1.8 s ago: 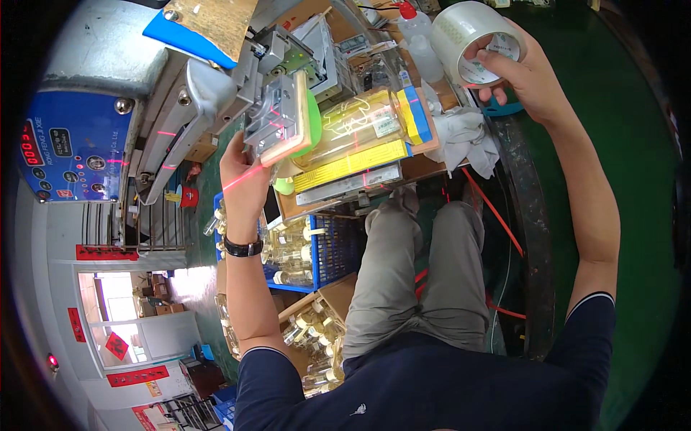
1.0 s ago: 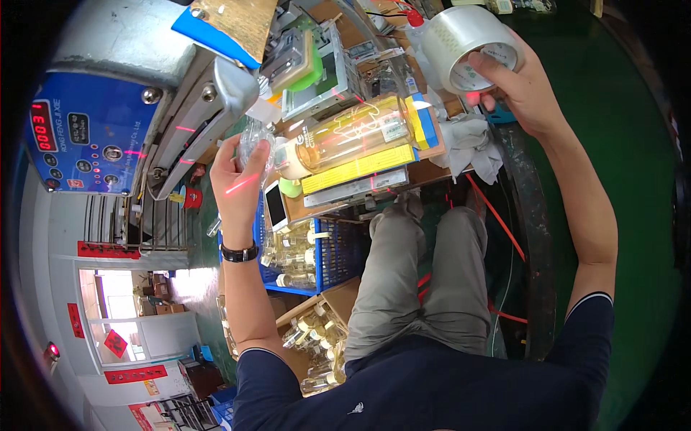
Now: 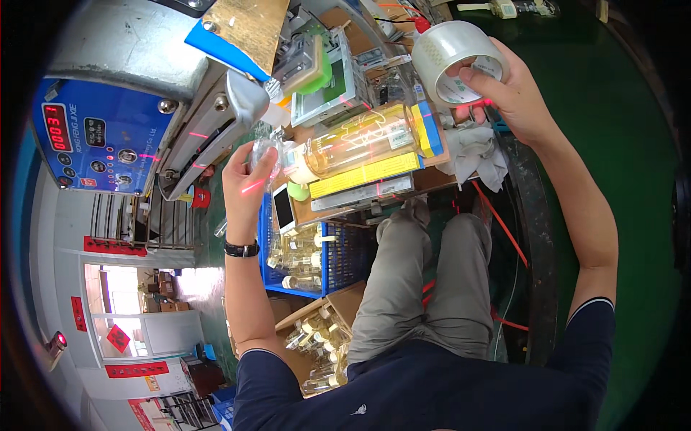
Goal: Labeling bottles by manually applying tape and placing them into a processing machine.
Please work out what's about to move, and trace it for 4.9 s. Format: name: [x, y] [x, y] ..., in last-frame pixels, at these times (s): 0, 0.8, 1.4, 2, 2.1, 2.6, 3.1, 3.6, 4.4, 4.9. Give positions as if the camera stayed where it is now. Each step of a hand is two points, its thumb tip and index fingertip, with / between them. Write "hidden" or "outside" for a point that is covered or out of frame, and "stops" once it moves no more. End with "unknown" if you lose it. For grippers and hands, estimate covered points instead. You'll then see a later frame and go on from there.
roll of clear packing tape: [460, 64] [460, 63] [461, 62] [450, 232] [444, 254] [405, 296] [418, 319] stops
crumpled wad of clear tape: [265, 157] [266, 151] [266, 152] [264, 271] [279, 282] [338, 307] [381, 321] stops
clear bottle with cream lid: [350, 144] [350, 144] [350, 144] [350, 144] [350, 144] [350, 144] [350, 144] [355, 138] [356, 135] [308, 251]
left hand: [272, 154]/[269, 145] [273, 159]/[266, 141] [273, 158]/[265, 147] [277, 260]/[273, 253] [291, 261]/[286, 249] [382, 266]/[374, 253] [333, 241]/[320, 222] [331, 161]/[320, 136] [332, 164]/[321, 136] [294, 276]/[265, 226]
right hand: [461, 75]/[456, 57] [472, 81]/[467, 69] [475, 80]/[462, 61] [463, 245]/[463, 211] [463, 261]/[465, 225] [407, 308]/[419, 284] [416, 303]/[430, 280] [411, 133]/[401, 106] [416, 134]/[398, 96] [378, 273]/[341, 218]

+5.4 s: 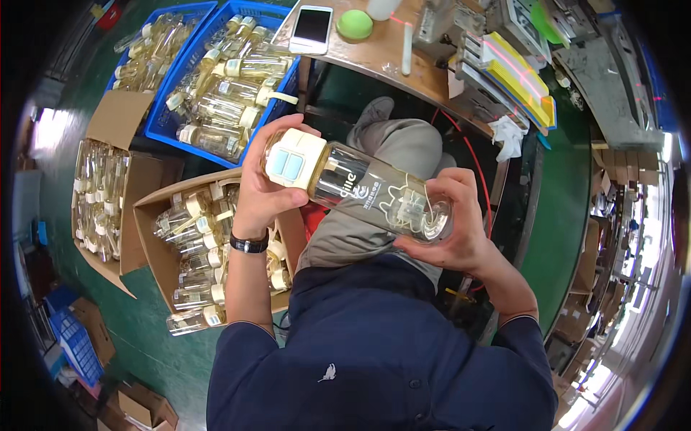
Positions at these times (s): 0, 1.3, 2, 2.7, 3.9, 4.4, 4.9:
clear bottle with cream lid: [358, 185] [384, 182] [392, 187] [463, 186] [570, 215] [570, 233] [597, 235]
left hand: [313, 202]/[297, 116] [343, 195]/[335, 110] [357, 197]/[352, 110] [464, 140]/[467, 111] [215, 241]/[213, 240] [208, 204]/[194, 194] [202, 203]/[188, 189]
right hand: [401, 241]/[426, 182] [419, 238]/[448, 186] [428, 253]/[447, 185] [434, 262]/[456, 202] [572, 239]/[583, 218] [569, 254]/[584, 245] [614, 200]/[633, 196]

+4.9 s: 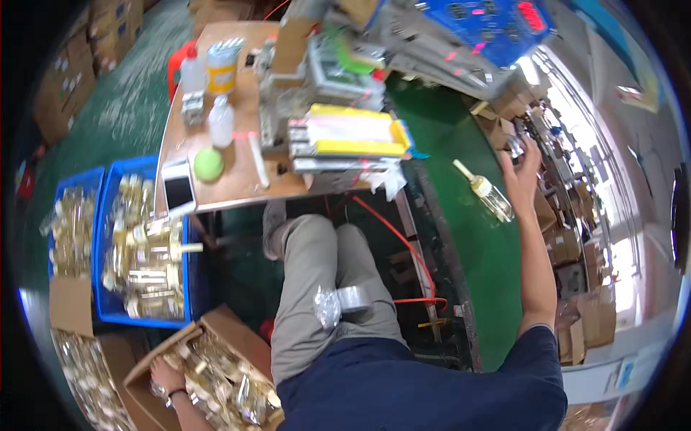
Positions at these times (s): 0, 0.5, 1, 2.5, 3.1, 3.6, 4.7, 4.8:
clear bottle with cream lid: [164, 386] [196, 335] [414, 298] [387, 123] [380, 124] [378, 124] [369, 122] [371, 121]
left hand: [177, 364]/[159, 357] [156, 365]/[144, 327] [284, 327]/[286, 224] [287, 138]/[282, 107] [282, 141]/[276, 114] [298, 144]/[293, 110] stops
right hand: [506, 155]/[522, 135] [468, 40]/[504, 31] [410, 297]/[399, 230] [378, 145]/[378, 112] stops

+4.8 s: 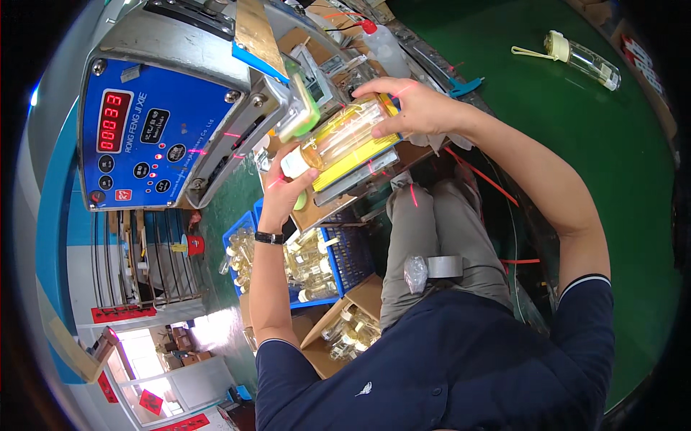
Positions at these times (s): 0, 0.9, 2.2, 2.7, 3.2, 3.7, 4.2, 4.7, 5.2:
roll of clear packing tape: [445, 267] [445, 267] [445, 267] [442, 270] [393, 206] [393, 68] [403, 66] stops
crumpled wad of clear tape: [416, 274] [416, 274] [416, 274] [414, 272] [316, 235] [269, 173] [269, 168] [275, 166] [278, 168]
left hand: [315, 173]/[299, 147] [314, 177]/[301, 151] [307, 181]/[284, 162] [414, 274]/[406, 264] [331, 236]/[315, 224] [272, 168]/[264, 165] [285, 165]/[270, 150] [282, 165]/[275, 146] [287, 163]/[288, 149]
right hand: [379, 134]/[362, 98] [222, 18]/[222, 14] [201, 7]/[214, 3] [449, 289]/[451, 269] [418, 214]/[412, 195] [407, 71]/[394, 61] [423, 71]/[408, 61] stops

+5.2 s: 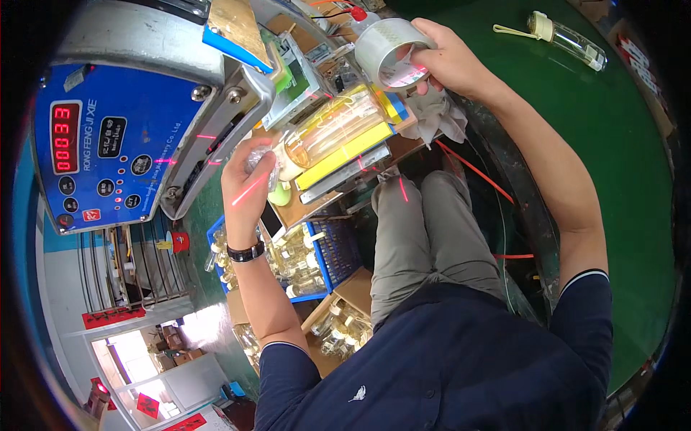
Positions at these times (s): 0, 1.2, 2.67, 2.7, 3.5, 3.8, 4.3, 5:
roll of clear packing tape: [394, 54] [395, 53] [423, 111] [425, 129] [433, 254] stops
crumpled wad of clear tape: [260, 165] [257, 159] [256, 211] [263, 217] [366, 269] stops
left hand: [270, 160]/[270, 145] [268, 158]/[261, 144] [272, 218]/[258, 189] [276, 226]/[263, 197] [368, 269]/[366, 251] stops
right hand: [417, 61]/[401, 51] [413, 61]/[403, 56] [438, 125]/[429, 102] [439, 136]/[432, 114] outside outside outside outside

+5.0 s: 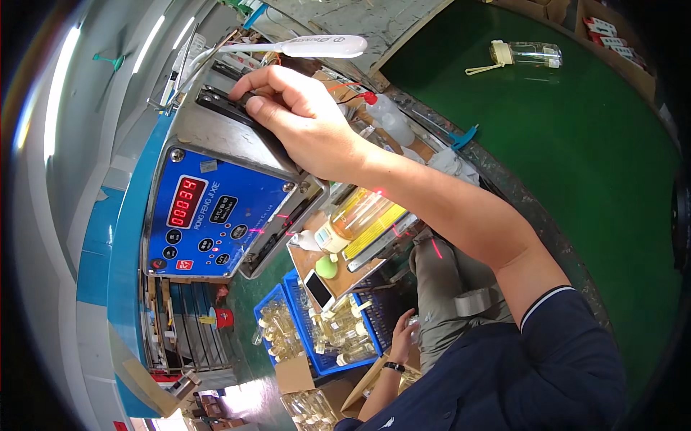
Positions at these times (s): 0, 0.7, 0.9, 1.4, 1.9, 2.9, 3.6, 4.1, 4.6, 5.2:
roll of clear packing tape: [473, 302] [473, 302] [473, 302] [469, 304] [458, 300] [389, 142] [384, 140] [386, 140] [393, 149] [472, 242]
crumpled wad of clear tape: [413, 326] [409, 324] [407, 325] [416, 319] [404, 316] [311, 232] [303, 235] [303, 233] [312, 242] [329, 309]
left hand: [416, 325]/[413, 310] [410, 324]/[398, 313] [406, 327]/[399, 322] [413, 314]/[411, 305] [410, 316]/[403, 312] [320, 228]/[308, 220] [313, 233]/[304, 222] [312, 231]/[302, 221] [317, 236]/[302, 224] [337, 308]/[314, 287]
right hand: [252, 108]/[239, 105] [242, 108]/[260, 110] [272, 124]/[269, 112] [487, 322]/[479, 300] [478, 304]/[468, 288] [411, 134]/[396, 120] [396, 131]/[389, 119] [396, 134]/[389, 124] [412, 145]/[395, 128] [489, 239]/[475, 224]

